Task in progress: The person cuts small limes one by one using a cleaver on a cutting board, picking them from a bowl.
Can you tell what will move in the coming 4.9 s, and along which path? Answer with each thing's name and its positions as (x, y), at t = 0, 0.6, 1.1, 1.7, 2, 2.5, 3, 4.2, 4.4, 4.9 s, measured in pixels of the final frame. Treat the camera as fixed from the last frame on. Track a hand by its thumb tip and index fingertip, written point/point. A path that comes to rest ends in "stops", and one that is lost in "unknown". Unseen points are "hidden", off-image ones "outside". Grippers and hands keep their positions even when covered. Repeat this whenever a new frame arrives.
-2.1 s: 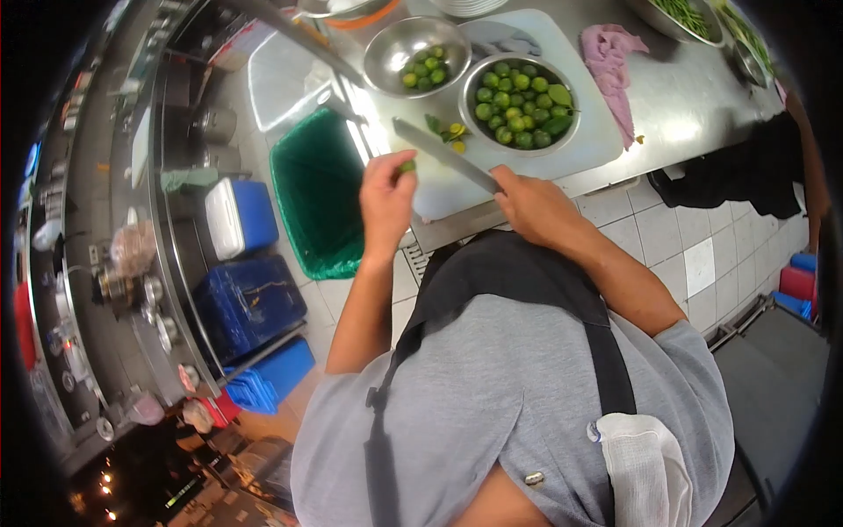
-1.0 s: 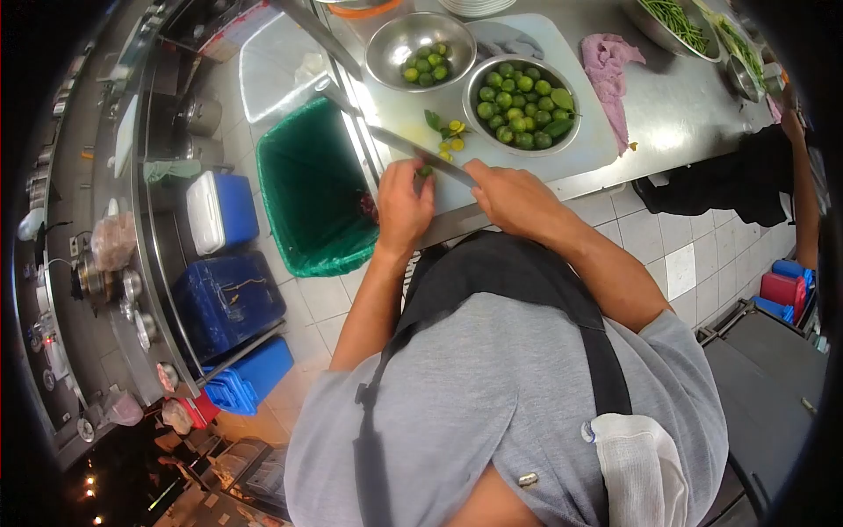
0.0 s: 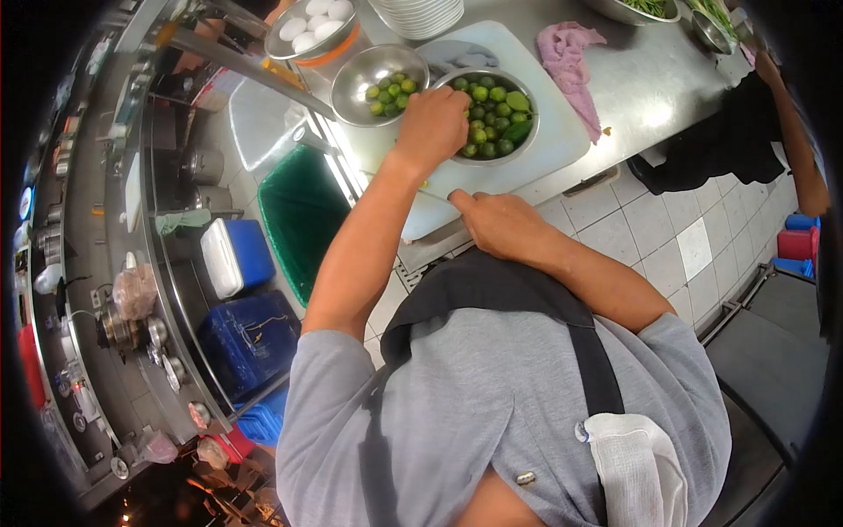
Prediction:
steel cleaver: (427, 192) (417, 210) (417, 203) (423, 171) (419, 180) (427, 185) (434, 189) (427, 186) (430, 188) (413, 204)
small green lime: hidden (461, 105) (355, 186) (393, 196) (391, 202) (397, 189) (394, 192) hidden hidden hidden
left hand: (462, 121)/(466, 104) (459, 116)/(459, 94) (360, 195)/(346, 173) (396, 202)/(389, 188) (394, 208)/(385, 199) (401, 192)/(391, 185) (399, 192)/(392, 184) (472, 101)/(470, 83) (478, 98)/(479, 78) (366, 172)/(355, 141)
right hand: (476, 219)/(469, 206) (475, 231)/(461, 212) (469, 220)/(467, 206) (474, 202)/(474, 186) (475, 209)/(471, 192) (476, 216)/(474, 198) (489, 222)/(486, 204) (481, 216)/(475, 202) (484, 216)/(476, 202) (469, 224)/(465, 208)

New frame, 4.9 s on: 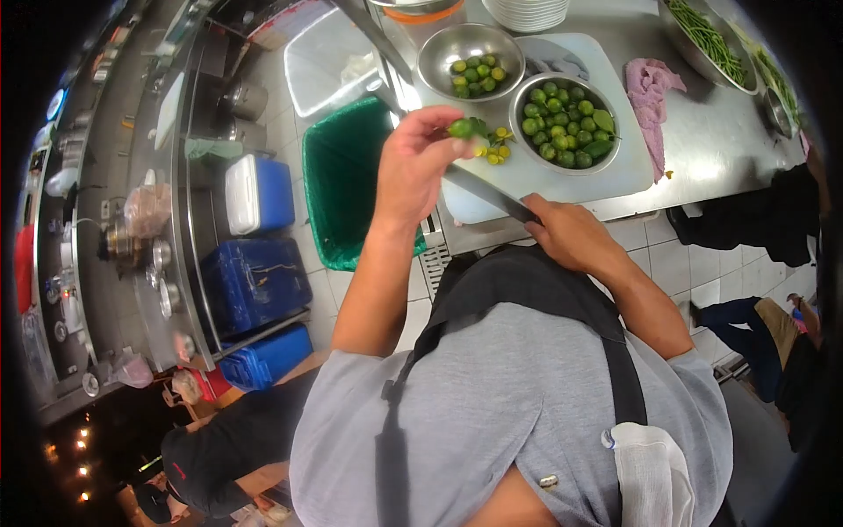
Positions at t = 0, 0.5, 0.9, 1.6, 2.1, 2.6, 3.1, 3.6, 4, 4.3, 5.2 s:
steel cleaver: (482, 188) (495, 171) (502, 187) (495, 168) (499, 181) (501, 184) (502, 165) (498, 163) (502, 183) (473, 163) (504, 185)
small green lime: (461, 129) (459, 180) (459, 178) (424, 123) hidden hidden hidden hidden hidden hidden hidden
small green lime: hidden hidden hidden hidden hidden hidden (463, 149) (464, 175) (464, 173) (465, 173) hidden
left hand: (458, 143)/(455, 108) (464, 184)/(456, 174) (464, 183)/(456, 173) (428, 124)/(413, 121) (542, 106)/(540, 89) (545, 105)/(551, 96) (463, 152)/(460, 146) (467, 181)/(463, 170) (468, 177)/(461, 167) (468, 178)/(461, 167) (554, 116)/(562, 100)
right hand: (533, 224)/(532, 207) (537, 216)/(540, 198) (547, 234)/(549, 214) (538, 212)/(541, 197) (543, 224)/(539, 209) (540, 223)/(537, 208) (543, 212)/(545, 195) (541, 213)/(543, 194) (549, 229)/(550, 210) (522, 205)/(524, 190) (539, 220)/(534, 203)

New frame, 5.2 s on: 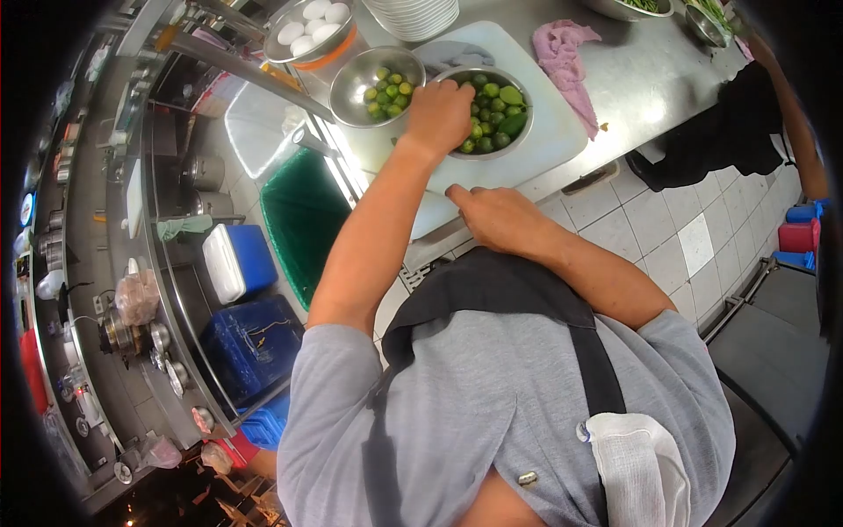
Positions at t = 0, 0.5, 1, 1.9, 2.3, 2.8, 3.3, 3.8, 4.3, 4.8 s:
steel cleaver: (431, 192) (426, 185) (411, 181) (411, 175) (427, 190) (426, 193) (418, 178) (431, 183) (439, 200) (430, 198)
small green lime: hidden (415, 127) (350, 194) (400, 194) (397, 196) (393, 196) (342, 158) hidden hidden hidden
left hand: (464, 111)/(467, 94) (407, 137)/(405, 113) (339, 212)/(332, 183) (408, 201)/(396, 190) (400, 202)/(394, 195) (400, 200)/(392, 192) (348, 160)/(334, 158) (443, 114)/(436, 105) (454, 119)/(454, 114) (440, 140)/(445, 134)

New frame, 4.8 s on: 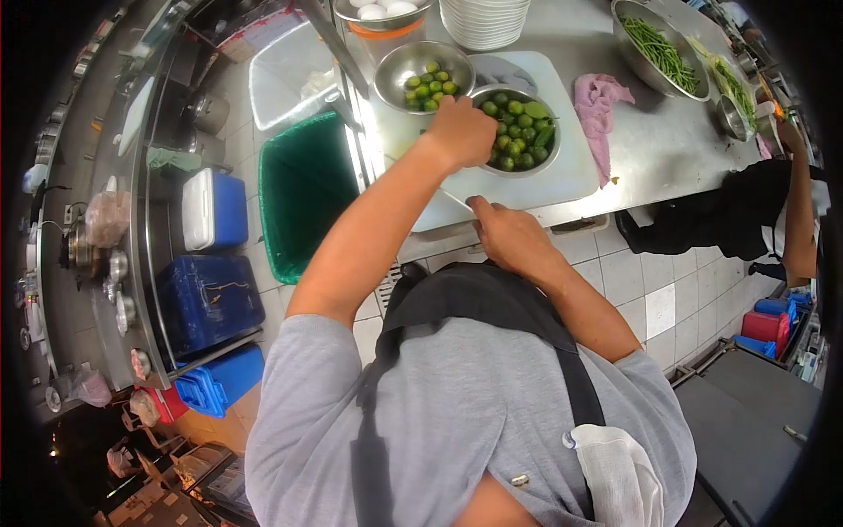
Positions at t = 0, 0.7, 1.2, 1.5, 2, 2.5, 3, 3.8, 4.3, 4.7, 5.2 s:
steel cleaver: (448, 195) (434, 186) (433, 175) (450, 190) (431, 171) (443, 175) (452, 181) (444, 186) (463, 188) (456, 191) (445, 170)
small green lime: hidden (380, 172) (415, 185) (414, 181) (414, 186) (437, 76) hidden hidden hidden hidden hidden
small green lime: hidden hidden hidden hidden hidden hidden (501, 96) (410, 188) (416, 180) (413, 179) (379, 130)
left hand: (471, 145)/(476, 141) (384, 181)/(376, 168) (417, 191)/(411, 180) (418, 186)/(412, 176) (416, 188)/(408, 179) (443, 78)/(437, 67) (499, 104)/(498, 85) (411, 196)/(407, 184) (418, 186)/(412, 176) (417, 184)/(410, 174) (386, 134)/(373, 132)
right hand: (486, 224)/(479, 208) (482, 219)/(481, 201) (479, 219)/(482, 199) (495, 233)/(497, 214) (477, 208)/(481, 195) (485, 219)/(487, 203) (494, 222)/(490, 208) (488, 230)/(490, 212) (503, 236)/(506, 218) (498, 236)/(501, 218) (490, 213)/(493, 202)

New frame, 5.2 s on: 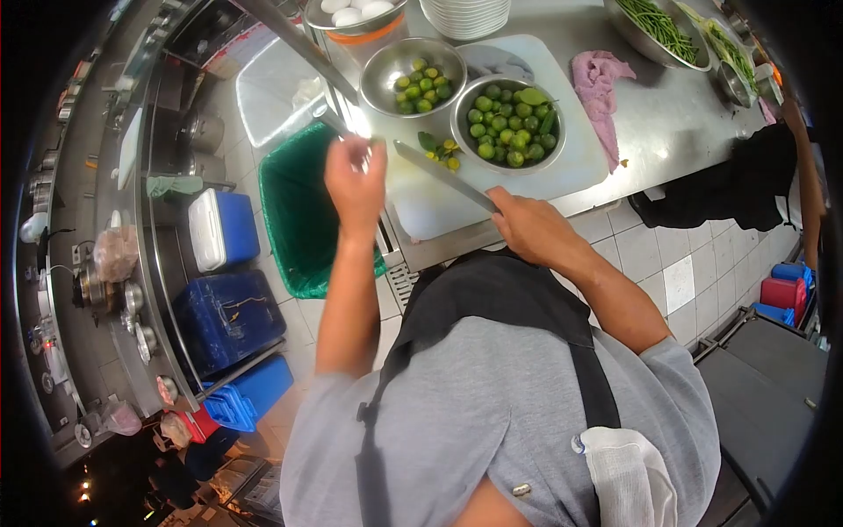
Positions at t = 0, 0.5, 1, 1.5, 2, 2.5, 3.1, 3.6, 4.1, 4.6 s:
steel cleaver: (447, 177) (454, 186) (454, 191) (441, 180) (449, 183) (454, 197) (435, 180) (446, 185) (449, 192) (455, 197)
small green lime: hidden hidden hidden (404, 199) (408, 192) (409, 188) (407, 188) (436, 77) hidden hidden
left hand: (380, 146)/(366, 145) (479, 120)/(470, 112) (496, 112)/(492, 101) (413, 203)/(405, 195) (413, 198)/(405, 187) (416, 192)/(407, 182) (412, 191)/(402, 183) (445, 79)/(442, 65) (486, 109)/(495, 99) (493, 119)/(502, 103)
right hand: (499, 217)/(500, 204) (503, 227)/(496, 211) (496, 223)/(489, 205) (493, 220)/(490, 200) (498, 223)/(499, 205) (503, 237)/(502, 217) (488, 216)/(493, 204) (499, 226)/(498, 215) (503, 234)/(498, 220) (502, 234)/(496, 217)

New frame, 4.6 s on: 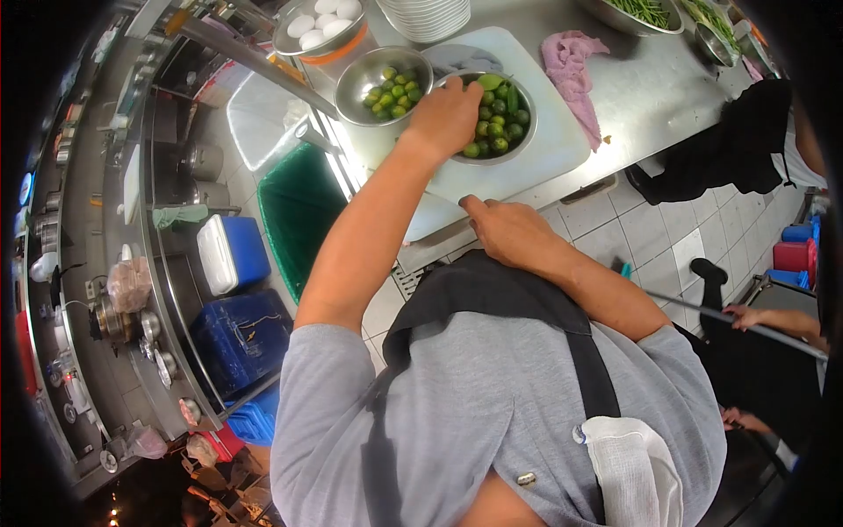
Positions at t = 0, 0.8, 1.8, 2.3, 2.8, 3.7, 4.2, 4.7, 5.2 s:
steel cleaver: (433, 195) (423, 185) (423, 178) (421, 178) (422, 180) (420, 181) (420, 183) (431, 195) (420, 182)
small green lime: hidden (352, 182) (374, 185) (366, 197) (355, 199) (356, 204) (398, 194) stops
left hand: (462, 114)/(469, 97) (335, 193)/(341, 171) (374, 194)/(367, 172) (378, 202)/(357, 187) (332, 203)/(352, 192) (361, 218)/(344, 198) (405, 198)/(395, 189) stops
right hand: (484, 225)/(476, 209) (475, 209)/(473, 192) (476, 209)/(475, 192) (476, 210)/(473, 194) (475, 213)/(473, 197) (474, 214)/(472, 197) (474, 215)/(473, 199) (485, 228)/(484, 209) (471, 210)/(472, 193)

